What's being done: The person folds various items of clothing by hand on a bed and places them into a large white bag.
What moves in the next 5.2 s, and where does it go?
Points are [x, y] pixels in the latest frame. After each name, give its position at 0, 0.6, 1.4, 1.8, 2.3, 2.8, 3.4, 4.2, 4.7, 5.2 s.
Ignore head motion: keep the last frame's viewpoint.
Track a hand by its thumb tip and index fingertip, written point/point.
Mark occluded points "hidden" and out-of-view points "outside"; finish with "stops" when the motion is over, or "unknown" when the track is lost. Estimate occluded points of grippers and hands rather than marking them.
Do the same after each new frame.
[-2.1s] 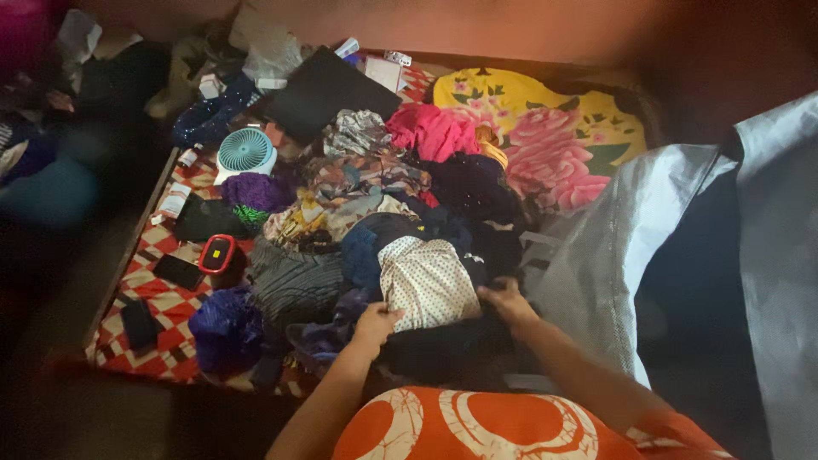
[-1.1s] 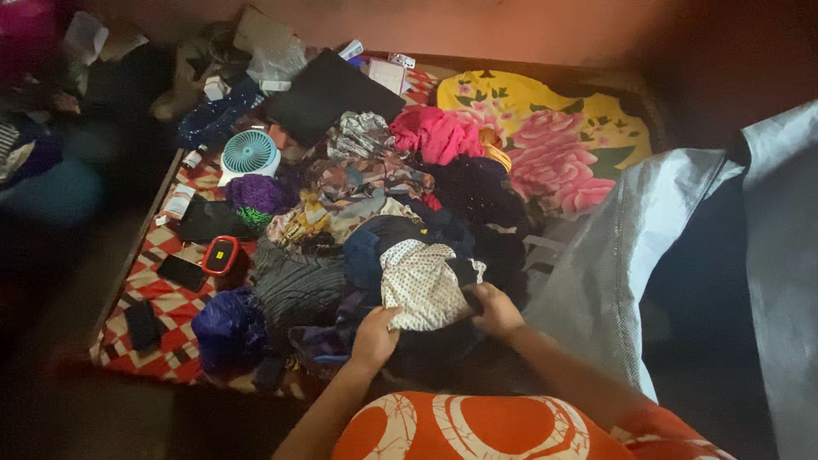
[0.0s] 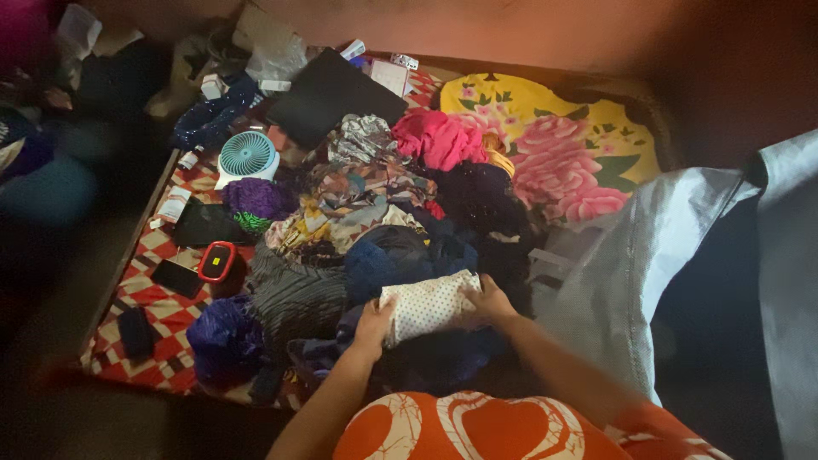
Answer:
white polka-dot garment: [429, 307] [433, 300] [412, 278] [416, 277] [450, 310] [454, 325] [467, 319] [455, 295] [526, 320] [675, 342]
left hand: [393, 297]/[386, 298] [404, 305]/[387, 298] [400, 282]/[419, 271] [409, 290]/[416, 277] [428, 307]/[440, 288] [404, 278]/[426, 271] [437, 337]/[446, 294] [461, 331]/[434, 286] [517, 364]/[504, 307] [658, 393]/[640, 344]
right hand: [457, 290]/[478, 275] [462, 284]/[468, 298] [459, 297]/[449, 294] [468, 300]/[473, 254] [468, 334]/[447, 305] [475, 353]/[453, 306] [477, 321]/[461, 293] [467, 331]/[472, 288] [546, 377]/[514, 323] [689, 385]/[648, 345]

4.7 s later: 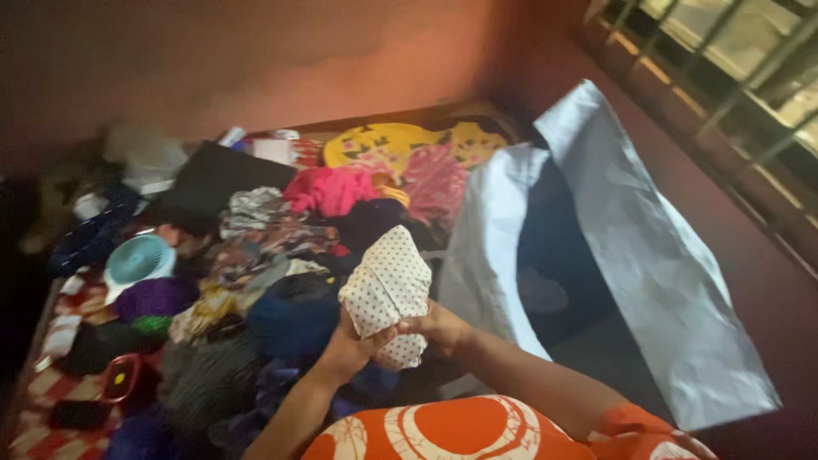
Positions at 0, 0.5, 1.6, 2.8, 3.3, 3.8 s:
white polka-dot garment: [387, 291] [512, 271] [558, 310] hidden hidden hidden
large white woven bag: [575, 275] [575, 275] [569, 261] [553, 258] stops
left hand: [391, 331]/[377, 291] [510, 315]/[498, 286] [560, 305]/[546, 307] [332, 273]/[346, 266] [155, 364]/[177, 345] [134, 367]/[155, 352]
right hand: [402, 326]/[381, 298] [521, 297]/[498, 282] [705, 285]/[719, 265] [531, 288]/[533, 257] [392, 321]/[383, 290] [341, 328]/[330, 299]

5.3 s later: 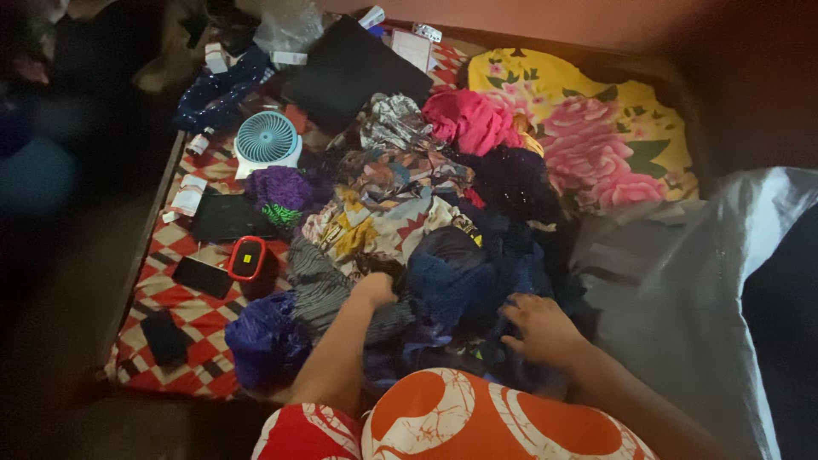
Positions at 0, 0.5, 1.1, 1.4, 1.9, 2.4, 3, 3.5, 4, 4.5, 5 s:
dark checked garment with pink labels: [381, 267] [387, 254] [433, 255] [447, 262] [478, 295] [536, 295] [556, 296] [568, 300] [590, 289] [483, 290] [588, 310]
left hand: [394, 298]/[389, 286] [384, 232]/[377, 232] [513, 355]/[530, 328] [486, 326]/[494, 302] [446, 308]/[427, 236] [391, 291]/[410, 260] [546, 242]/[583, 240] [593, 340]/[576, 264] [621, 309]/[637, 283] [411, 291]/[424, 281] [499, 302]/[489, 289]
right hand: [506, 341]/[501, 306] [504, 346]/[499, 312] [531, 292]/[510, 285] [522, 326]/[514, 315] [584, 271]/[568, 264] [722, 236]/[710, 235] [548, 367]/[526, 338] [620, 271]/[587, 265] [582, 299]/[561, 253] [569, 294]/[554, 290] [650, 245]/[649, 231]

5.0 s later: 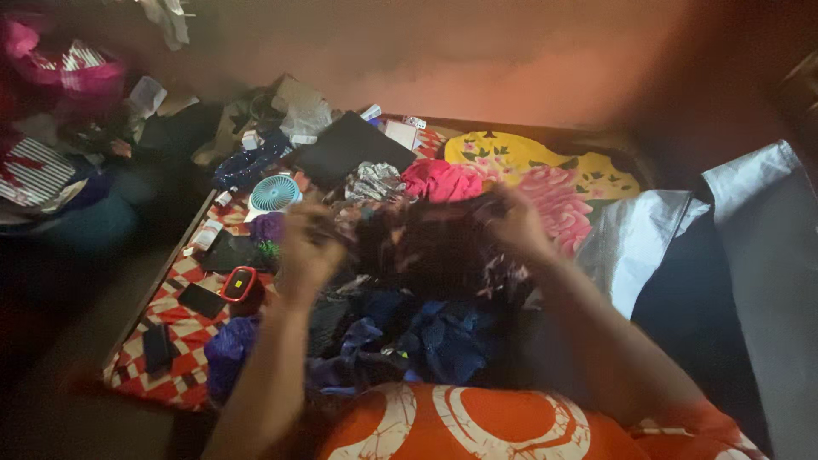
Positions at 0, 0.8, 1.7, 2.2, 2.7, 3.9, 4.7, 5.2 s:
dark checked garment with pink labels: [422, 249] [419, 248] [427, 251] [427, 285] [455, 155] [418, 299] [423, 298] [416, 304]
left hand: [345, 230]/[326, 210] [361, 201]/[357, 184] [312, 202]/[310, 185] [320, 264]/[328, 255] [318, 146]/[325, 130] [362, 337]/[365, 317] [370, 276]/[360, 281] [339, 279]/[332, 279]
right hand: [479, 212]/[478, 201] [479, 255]/[479, 251] [554, 223]/[546, 213] [566, 244]/[553, 255] [563, 168]/[578, 149] [486, 333]/[481, 341] [490, 291]/[491, 302] [500, 302]/[508, 314]

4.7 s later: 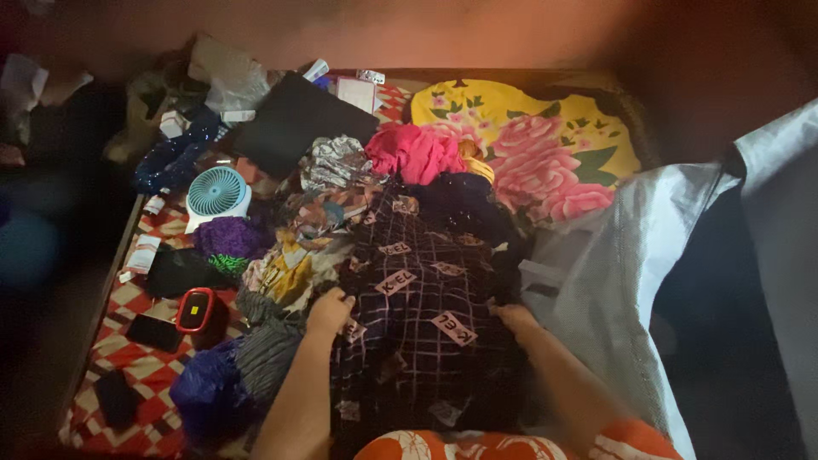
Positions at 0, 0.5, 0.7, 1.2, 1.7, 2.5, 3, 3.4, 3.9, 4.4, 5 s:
dark checked garment with pink labels: [415, 313] [408, 322] [408, 322] [420, 323] [422, 325] [423, 307] [417, 317] [411, 291] [435, 307] [406, 294] [399, 302]
left hand: [351, 296]/[340, 301] [314, 307]/[307, 305] [328, 328]/[322, 323] [340, 341]/[323, 342] [234, 312]/[289, 282] [209, 251]/[211, 243] [220, 280]/[199, 232] [141, 249]/[133, 227] [276, 285]/[256, 275] [100, 240]/[140, 225] [92, 259]/[122, 259]
right hand: [490, 298]/[491, 305] [501, 306]/[510, 315] [493, 302]/[494, 310] [514, 294]/[506, 311] [578, 243]/[547, 248] [601, 196]/[599, 179] [612, 181]/[603, 175] [668, 161]/[644, 151] [628, 195]/[624, 148] [643, 145]/[610, 136] [650, 166]/[602, 170]

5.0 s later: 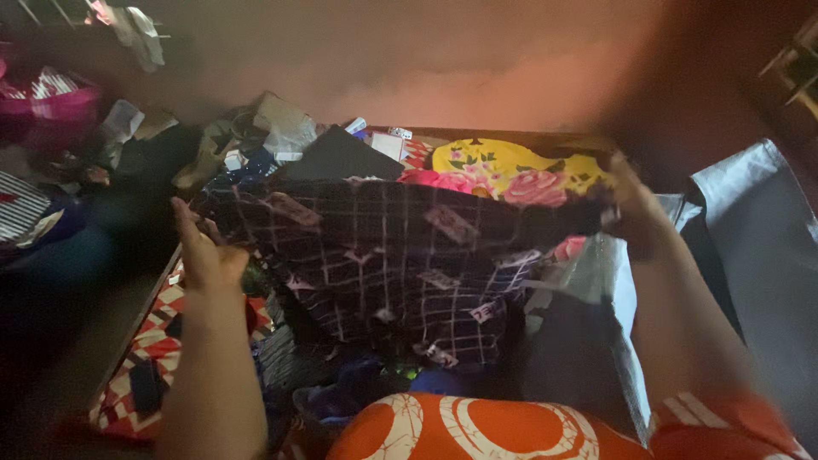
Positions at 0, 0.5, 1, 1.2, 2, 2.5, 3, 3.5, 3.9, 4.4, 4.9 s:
dark checked garment with pink labels: [403, 262] [405, 299] [407, 246] [408, 214] [416, 244] [417, 267] [427, 275] [426, 283] [420, 286] [385, 282] [380, 212]
left hand: [199, 203]/[212, 212] [249, 238]/[239, 236] [215, 206]/[205, 196] [209, 198]/[201, 196] [189, 211]/[179, 194] [216, 210]/[223, 205] [363, 223]/[323, 221] [436, 271]/[419, 219] [405, 259]/[394, 210] [345, 258]/[338, 202] [291, 190]/[267, 160]
right hand: [594, 171]/[564, 179] [577, 248]/[570, 244] [626, 170]/[623, 153] [633, 147]/[656, 131] [662, 157]/[680, 145] [627, 161]/[619, 156] [496, 194]/[492, 190] [430, 273]/[414, 239] [449, 218]/[446, 237] [452, 272]/[437, 236] [499, 176]/[495, 145]

